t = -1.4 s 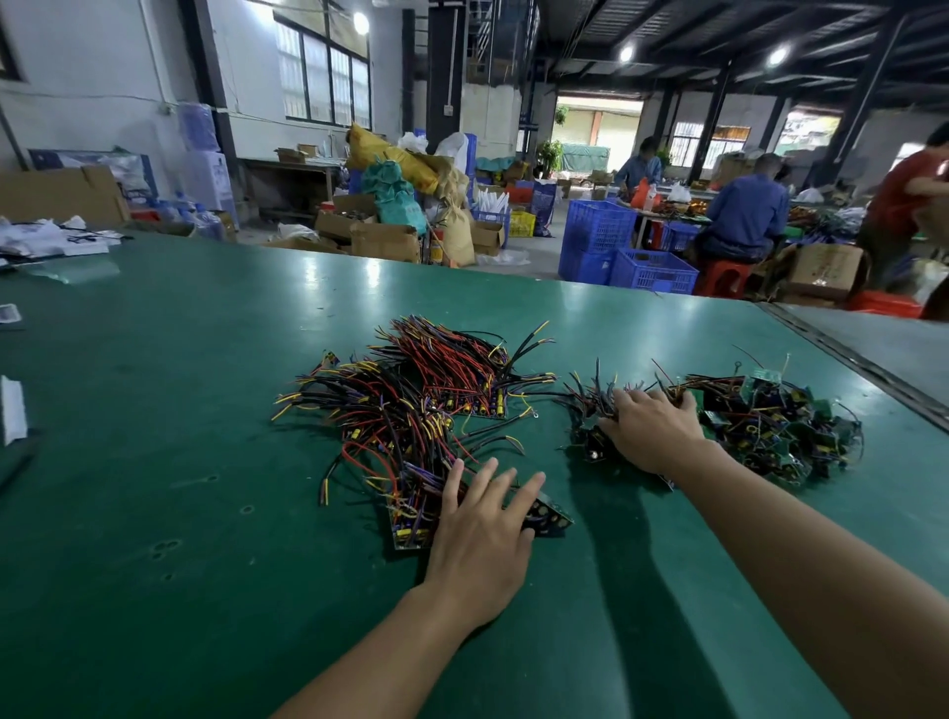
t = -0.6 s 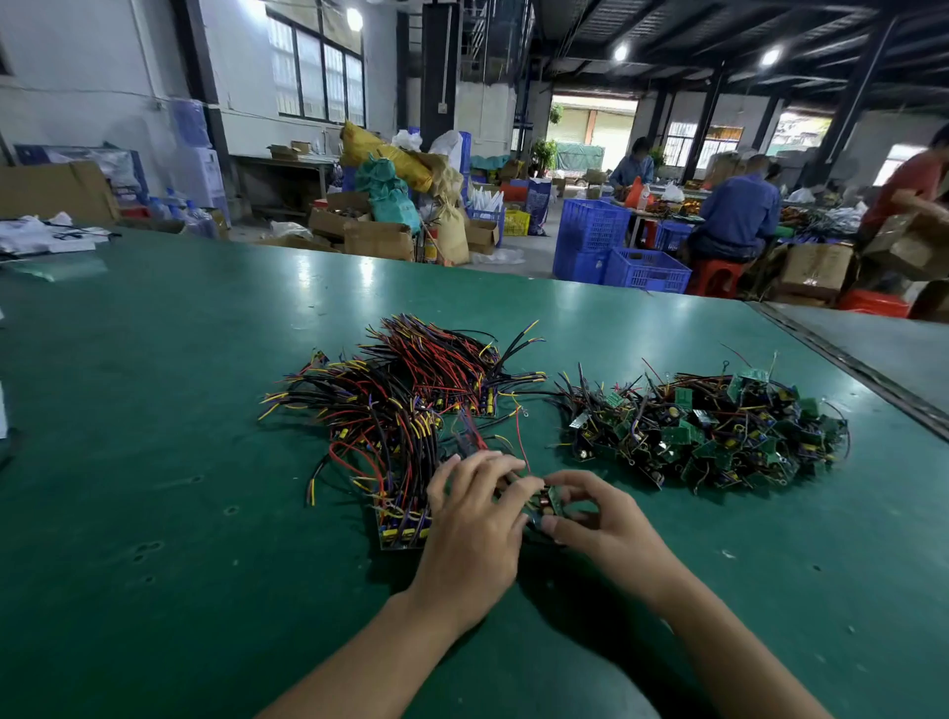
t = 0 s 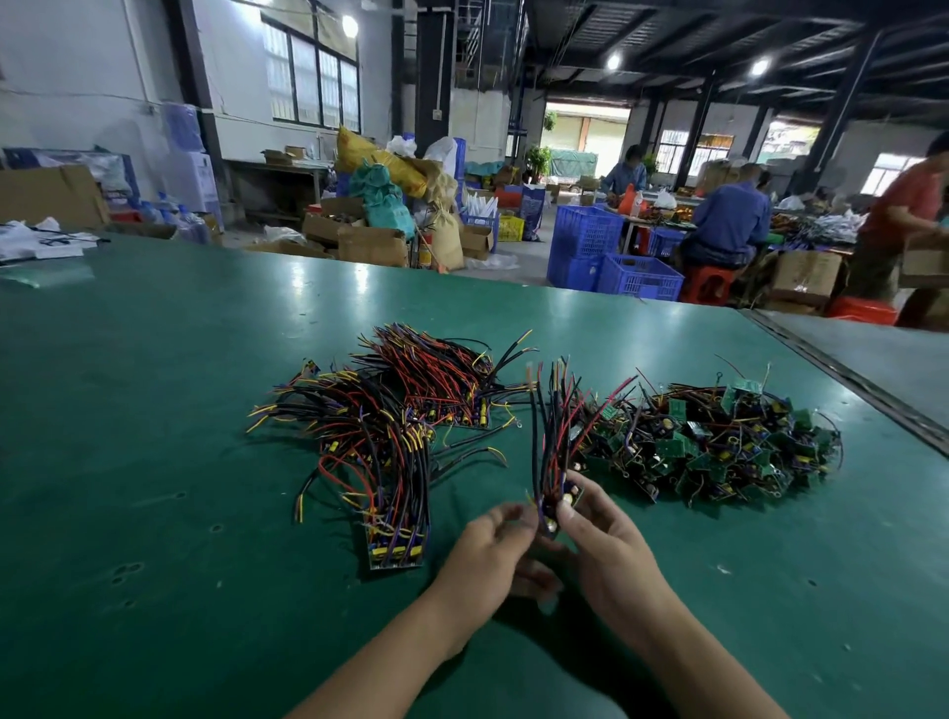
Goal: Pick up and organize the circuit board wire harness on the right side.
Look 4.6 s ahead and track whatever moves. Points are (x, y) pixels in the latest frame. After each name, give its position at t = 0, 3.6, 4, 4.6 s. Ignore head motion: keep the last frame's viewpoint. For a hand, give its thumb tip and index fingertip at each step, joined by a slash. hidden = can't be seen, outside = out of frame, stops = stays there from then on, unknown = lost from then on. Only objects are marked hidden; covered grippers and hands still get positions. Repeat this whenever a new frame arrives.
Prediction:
small circuit board wire harness: (555, 467) (572, 534) (580, 526) (571, 512)
left hand: (537, 513)/(550, 521) (533, 526)/(537, 524) (545, 509)/(502, 576) (535, 511)/(501, 592)

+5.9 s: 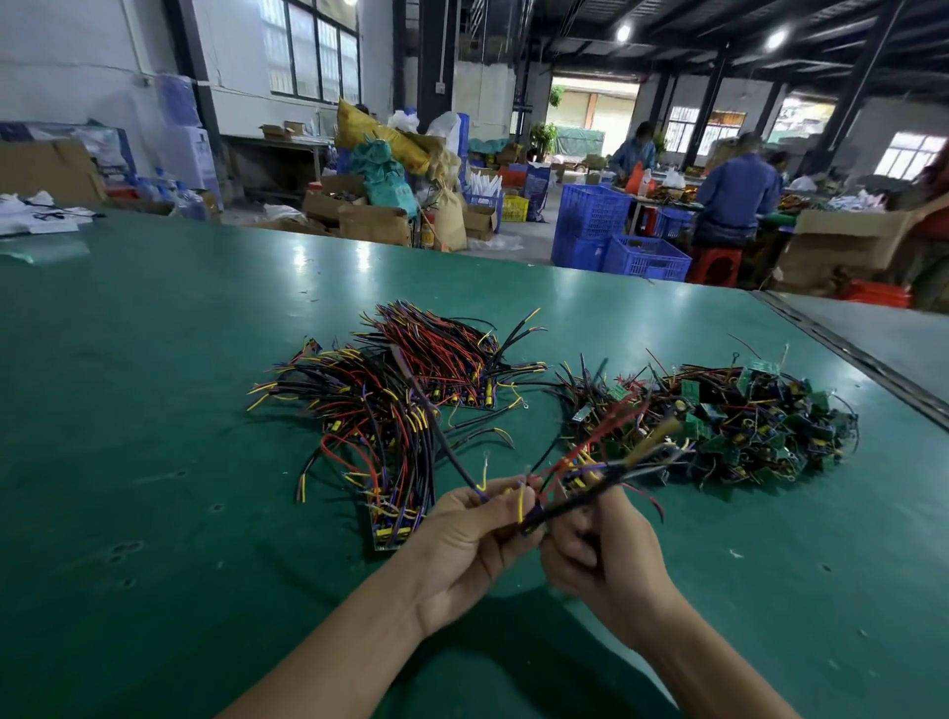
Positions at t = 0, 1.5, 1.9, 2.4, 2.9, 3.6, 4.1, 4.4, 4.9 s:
small circuit board wire harness: (581, 477) (659, 443) (618, 472) (574, 497) (562, 502) (571, 516) (568, 526) (562, 542) (563, 557)
small circuit board wire harness: (501, 507) (497, 524) (459, 515) stops
left hand: (544, 503)/(540, 496) (485, 505)/(460, 466) (517, 503)/(520, 488) (556, 503)/(570, 521) (566, 526)/(556, 515) (555, 522)/(563, 524) (550, 530)/(555, 531) (568, 549)/(568, 546) (566, 575)/(562, 569)
right hand: (576, 471)/(587, 536) (626, 462)/(661, 510) (597, 493)/(634, 538) (569, 534)/(619, 555) (556, 535)/(604, 560) (559, 504)/(610, 568) (555, 526)/(577, 598) (551, 538)/(597, 619) (550, 563)/(605, 622)

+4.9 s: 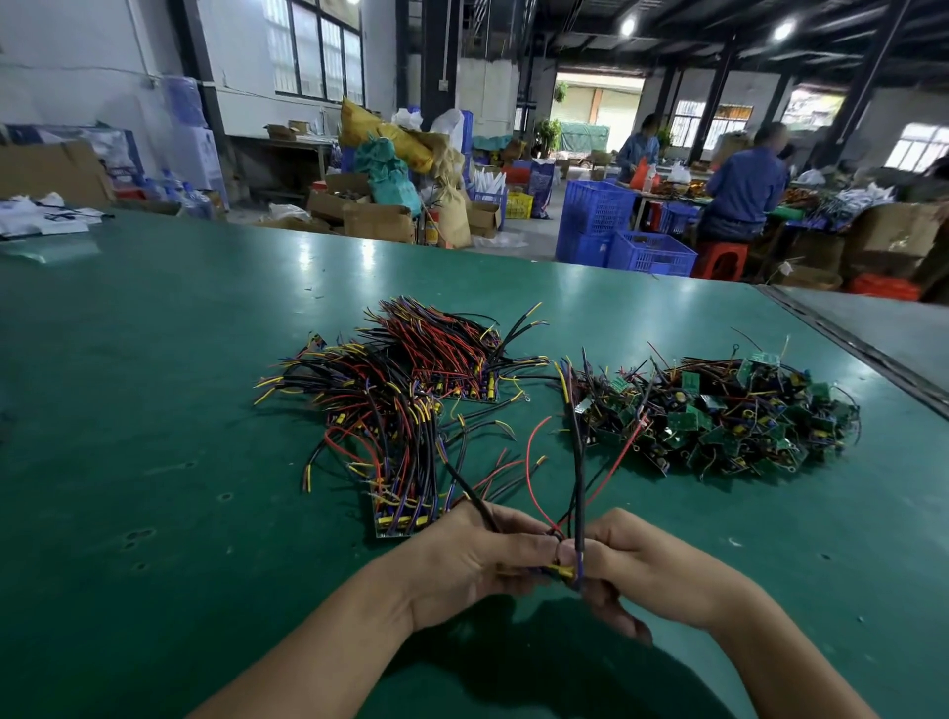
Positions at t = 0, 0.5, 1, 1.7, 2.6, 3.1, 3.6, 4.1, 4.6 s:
small circuit board wire harness: (560, 541) (558, 518) (597, 492) (582, 503) (527, 497) (511, 497) (527, 489) (525, 478) (534, 451)
left hand: (563, 557)/(559, 552) (554, 518)/(550, 519) (518, 477)/(529, 463) (538, 474)/(508, 532) (510, 458)/(526, 457) (516, 484)/(507, 432) (531, 503)/(517, 442) (512, 471)/(493, 434) (489, 449)/(479, 431)
right hand: (547, 547)/(600, 603) (547, 515)/(576, 577) (586, 496)/(561, 452) (542, 490)/(546, 510) (506, 548)/(517, 534) (519, 540)/(518, 529) (521, 524)/(520, 515) (539, 495)/(530, 471) (537, 473)/(535, 444)

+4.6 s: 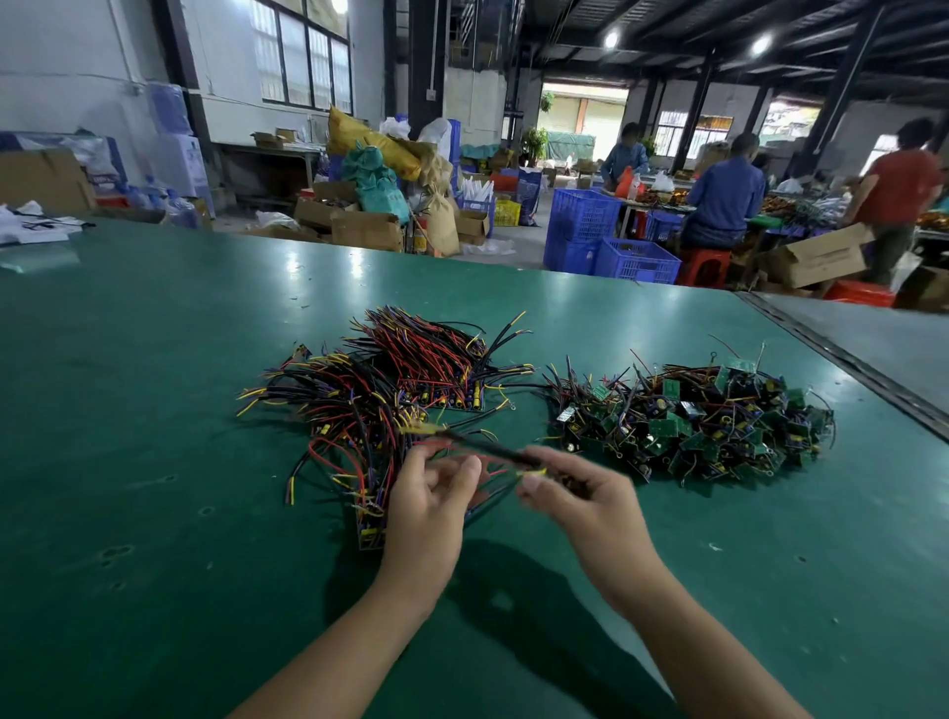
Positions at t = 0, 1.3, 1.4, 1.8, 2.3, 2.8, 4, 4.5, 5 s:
small circuit board wire harness: hidden (482, 490) (481, 493) (494, 472) (484, 459) (517, 485) (535, 498) (532, 498) (517, 517)
left hand: (472, 460)/(462, 442) (482, 499)/(471, 480) (475, 498)/(471, 484) (496, 472)/(503, 467) (461, 453)/(497, 444) (471, 466)/(507, 453) (515, 514)/(511, 511) (526, 511)/(520, 511) (519, 529)/(503, 510)
right hand: (519, 482)/(517, 454) (492, 518)/(484, 496) (489, 525)/(479, 496) (497, 513)/(490, 473) (492, 495)/(493, 506) (523, 496)/(546, 512) (542, 528)/(546, 507) (524, 517)/(538, 509) (507, 546)/(505, 522)

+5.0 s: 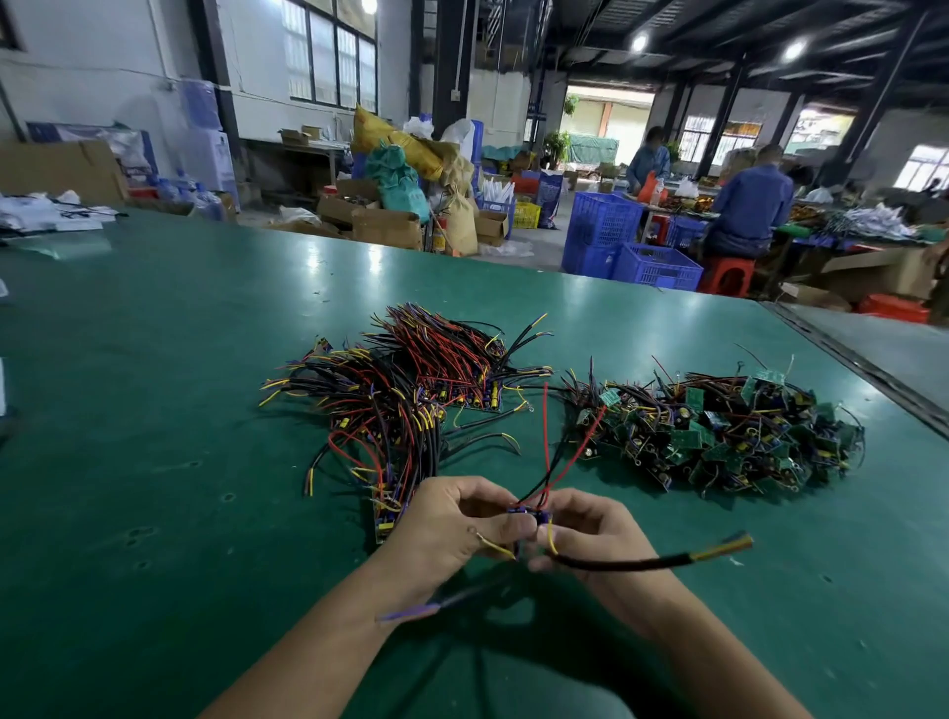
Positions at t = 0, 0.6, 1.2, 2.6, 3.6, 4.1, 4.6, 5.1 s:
small circuit board wire harness: (537, 519) (535, 516) (537, 521) (538, 517) (541, 516) (514, 522) (516, 517) (517, 483)
left hand: (538, 532)/(522, 512) (539, 543)/(532, 516) (526, 524)/(534, 513) (523, 523)/(521, 498) (535, 505)/(554, 473) (533, 504)/(528, 494) (516, 488)/(518, 488) (493, 470)/(502, 453)
right hand: (526, 548)/(524, 524) (535, 533)/(529, 515) (538, 530)/(539, 517) (528, 529)/(514, 502) (538, 544)/(524, 531) (505, 535)/(497, 530) (500, 573)/(478, 531) (540, 518)/(517, 485)

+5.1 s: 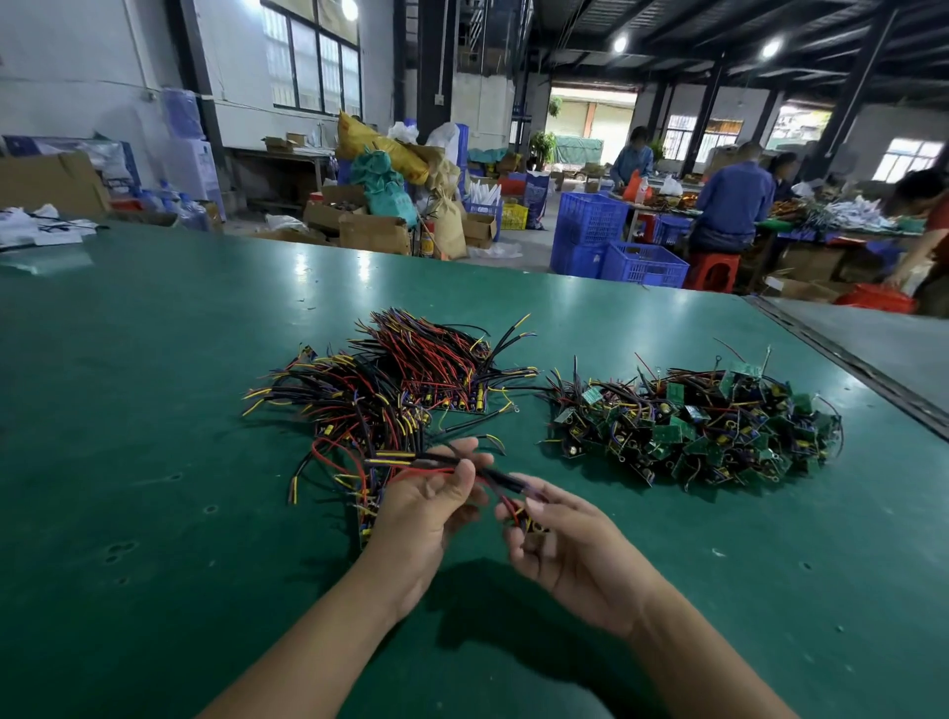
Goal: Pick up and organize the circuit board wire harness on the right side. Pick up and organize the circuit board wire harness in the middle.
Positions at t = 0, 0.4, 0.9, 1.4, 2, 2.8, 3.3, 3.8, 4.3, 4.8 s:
small circuit board wire harness: (497, 483) (640, 356) (632, 391) hidden hidden hidden hidden hidden hidden hidden
large circuit board panel with wires: (377, 482) (377, 482) (377, 482) (377, 482) (406, 475) (484, 485) (571, 455) (592, 450) (554, 471) (532, 486)
wide circuit board panel with wires: (328, 390) (328, 390) (328, 390) (328, 390) (328, 390) (362, 421) (376, 431) (360, 408) (359, 398) (359, 398)
left hand: (472, 471)/(482, 455) (499, 488)/(501, 476) (497, 487)/(497, 474) (504, 496)/(505, 518) (433, 486)/(383, 453) (462, 463)/(442, 441) (431, 484)/(422, 450) (425, 448)/(397, 428) (489, 480)/(503, 476) (531, 515)/(539, 528)
right hand: (520, 517)/(498, 486) (643, 369)/(640, 353) (601, 396)/(620, 395) (498, 475)/(504, 508) (483, 519)/(500, 565) (496, 494)/(485, 488) (601, 470)/(600, 417) (599, 461)/(588, 430) (585, 438)/(565, 452) (567, 446)/(562, 452)

